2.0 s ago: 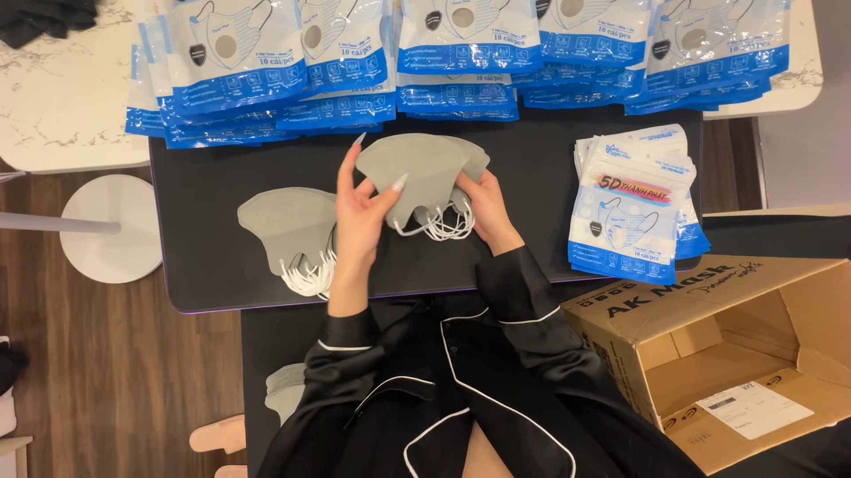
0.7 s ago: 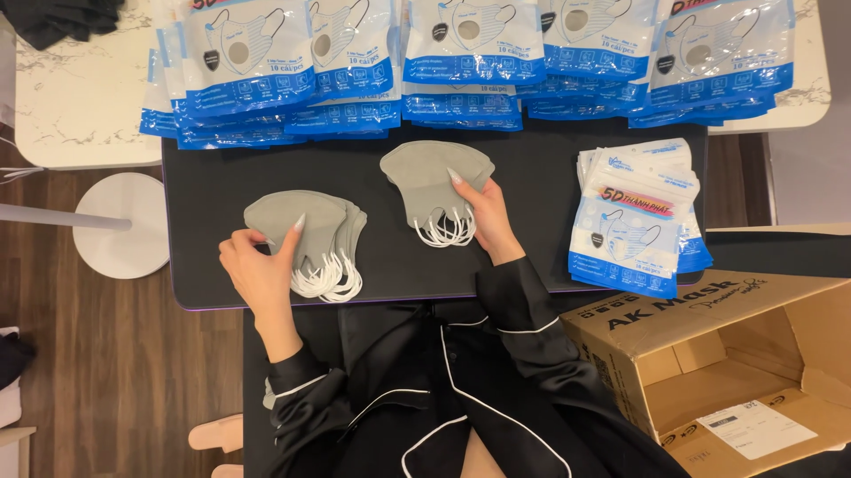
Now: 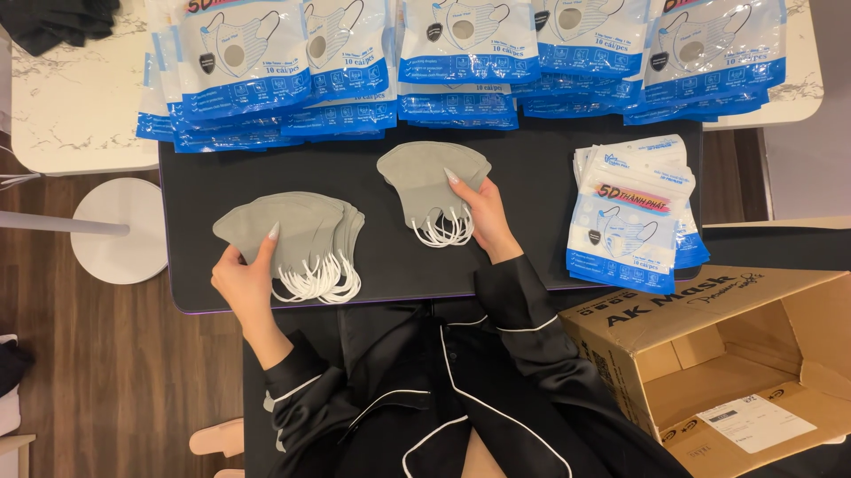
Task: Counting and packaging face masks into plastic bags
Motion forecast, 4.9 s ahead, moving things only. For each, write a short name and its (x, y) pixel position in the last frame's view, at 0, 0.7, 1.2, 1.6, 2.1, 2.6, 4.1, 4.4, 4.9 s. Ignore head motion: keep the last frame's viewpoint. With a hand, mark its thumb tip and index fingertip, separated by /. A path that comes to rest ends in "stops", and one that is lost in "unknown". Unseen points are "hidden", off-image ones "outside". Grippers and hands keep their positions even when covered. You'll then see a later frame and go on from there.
grey face mask: (269, 228) (254, 224) (221, 219) (334, 185) (420, 169) (433, 177) hidden hidden hidden
grey face mask: hidden hidden hidden hidden (295, 226) (295, 226) (259, 230) (255, 230) (265, 217)
left hand: (272, 232)/(259, 256) (245, 230)/(250, 267) (211, 237)/(214, 225) (336, 205)/(317, 192) (424, 185)/(388, 158) (442, 200)/(393, 168) (265, 236)/(222, 231) (237, 233)/(234, 230) (245, 229)/(228, 213)

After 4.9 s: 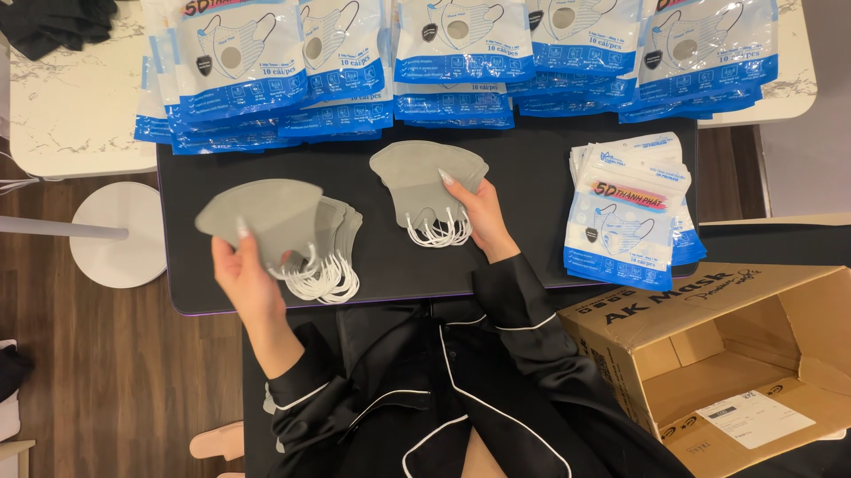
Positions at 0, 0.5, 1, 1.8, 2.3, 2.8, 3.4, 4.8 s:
grey face mask: (262, 218) (348, 192) (410, 179) (427, 178) hidden hidden hidden hidden
grey face mask: hidden hidden (291, 228) (291, 228) (290, 230) (261, 230) (264, 206) (422, 178)
left hand: (242, 230)/(225, 214) (340, 203)/(308, 178) (401, 186)/(370, 162) (413, 198)/(363, 163) (298, 234)/(256, 249) (261, 235)/(253, 256) (259, 212)/(256, 209) (423, 202)/(385, 185)

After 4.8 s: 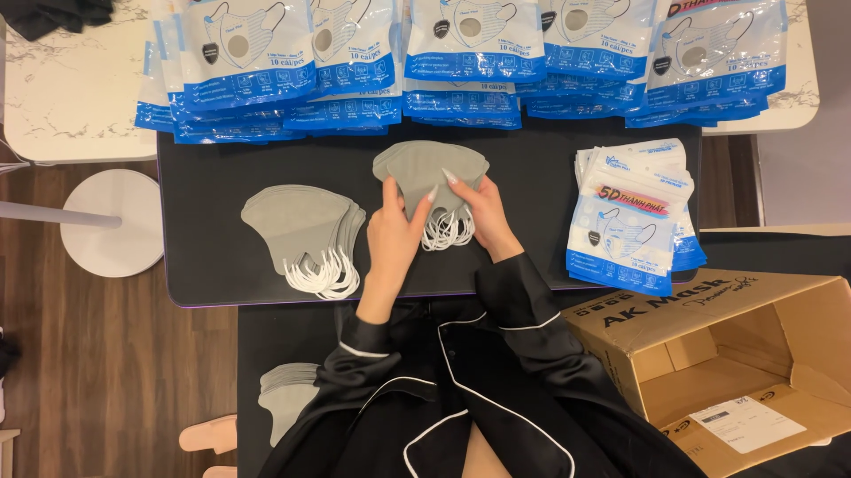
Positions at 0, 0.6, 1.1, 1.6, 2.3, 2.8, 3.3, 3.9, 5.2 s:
grey face mask: (293, 222) (295, 220) (259, 218) (269, 200) (425, 166) (437, 168) hidden hidden hidden
grey face mask: hidden hidden hidden hidden (300, 215) (300, 215) (300, 215) (271, 220) (422, 169)
left hand: (430, 197)/(392, 179) (295, 238)/(266, 249) (249, 236)/(249, 243) (275, 220)/(194, 200) (422, 189)/(386, 165) (435, 195)/(388, 164) (287, 209)/(237, 219) (266, 222)/(258, 242) (403, 176)/(391, 175)

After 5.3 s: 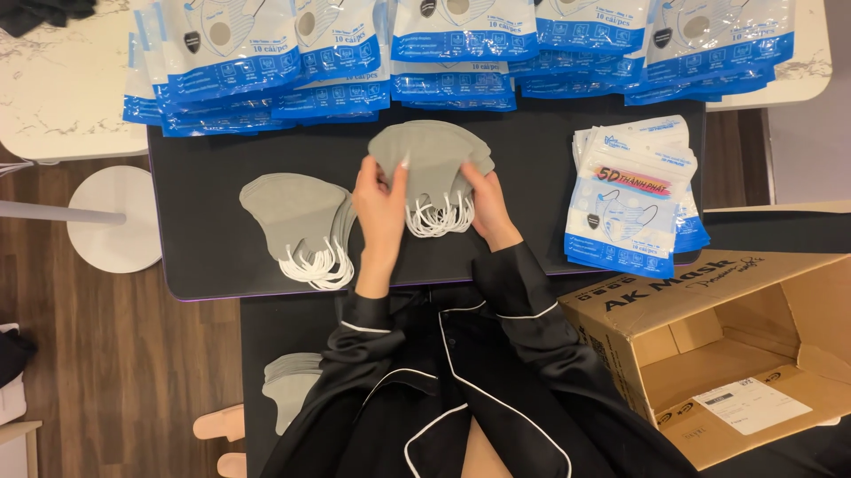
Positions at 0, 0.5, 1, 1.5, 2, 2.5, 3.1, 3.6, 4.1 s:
bunch of grey face masks: (431, 163) (437, 188) (421, 214) (423, 247) (500, 170) (469, 215) (652, 228) (648, 229) (632, 223)
blue and white plastic mask bag: (628, 208) (628, 208) (628, 208) (628, 208) (628, 208) (628, 208) (628, 208) (634, 176) (594, 187)
left hand: (405, 164)/(390, 162) (410, 205)/(379, 129) (370, 176)/(395, 173) (422, 210)/(428, 207) (421, 186)/(391, 145) (459, 202)/(465, 147) (598, 202)/(544, 190) (582, 199)/(564, 193) (488, 174)/(493, 160)
right hand: (468, 159)/(465, 147) (465, 178)/(461, 168) (447, 184)/(451, 173) (436, 222)/(438, 208) (501, 175)/(516, 166) (477, 207)/(531, 155) (673, 232)/(669, 222) (672, 229)/(661, 222) (646, 219)/(651, 212)

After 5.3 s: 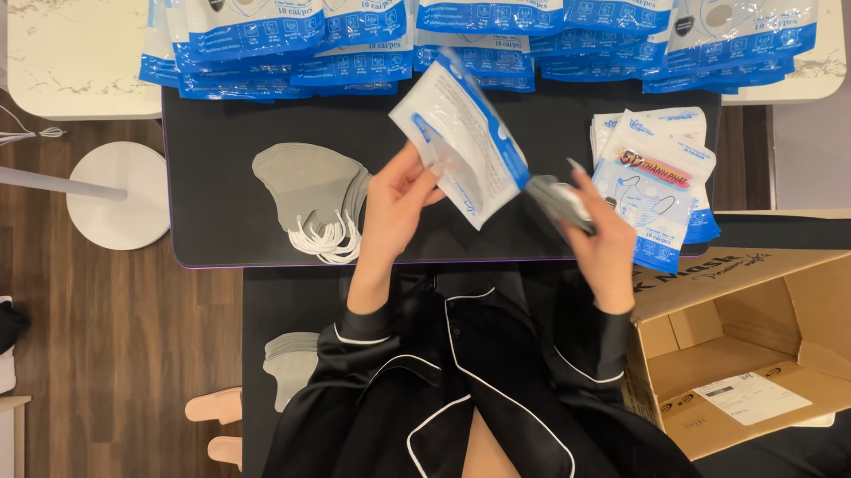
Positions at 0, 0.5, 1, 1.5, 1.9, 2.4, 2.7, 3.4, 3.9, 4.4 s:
bunch of grey face masks: (560, 203) (533, 225) hidden hidden hidden hidden hidden hidden hidden hidden
blue and white plastic mask bag: (460, 139) (494, 163) (511, 221) (551, 221) (540, 218) (532, 222) (485, 275) (475, 303) (457, 316) (449, 309)
left hand: (435, 173)/(423, 130) (505, 225)/(532, 178) (519, 256)/(537, 214) (500, 237)/(504, 189) (506, 242)/(508, 193) (493, 224)/(434, 145) (461, 244)/(453, 234) (471, 282)/(452, 274) (466, 285)/(453, 284) (447, 269)/(443, 277)
right hand: (556, 217)/(563, 195) (509, 223)/(545, 202) (516, 233)/(521, 235) (513, 233)/(518, 208) (515, 232)/(509, 209) (526, 254)/(535, 207) (525, 279)/(516, 245) (486, 288)/(512, 299) (475, 298)/(506, 310) (470, 290)/(505, 301)

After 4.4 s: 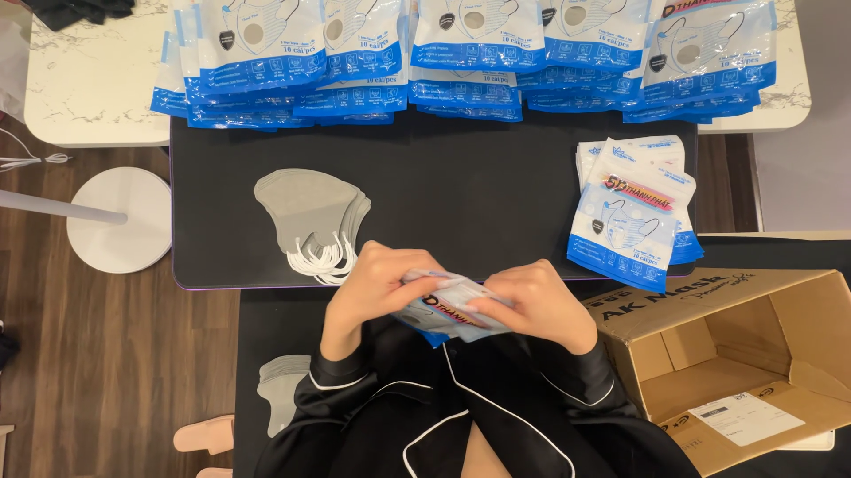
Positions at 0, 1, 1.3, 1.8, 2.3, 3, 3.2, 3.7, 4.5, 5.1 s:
blue and white plastic mask bag: (449, 308) (780, 61) (723, 45) stops
grey face mask: (304, 204) (304, 204) (304, 204) (307, 205) (299, 207) (272, 203) (260, 198) (440, 164) (459, 165) (461, 163)
left hand: (446, 281)/(442, 289) (374, 232)/(369, 195) (289, 216)/(260, 208) (297, 218)/(274, 227) (295, 217)/(262, 216) (262, 219)/(261, 220) (255, 217)/(251, 211) (426, 172)/(411, 150) (353, 200)/(336, 184) (314, 214)/(281, 224)
right hand: (468, 301)/(501, 313) (772, 89)/(777, 97) (701, 90)/(760, 98) (498, 174)/(526, 149) (475, 165)/(474, 154) (474, 148)/(471, 137) (475, 141)/(464, 131) (503, 142)/(464, 131) (485, 147)/(483, 142) (487, 143)/(482, 146)

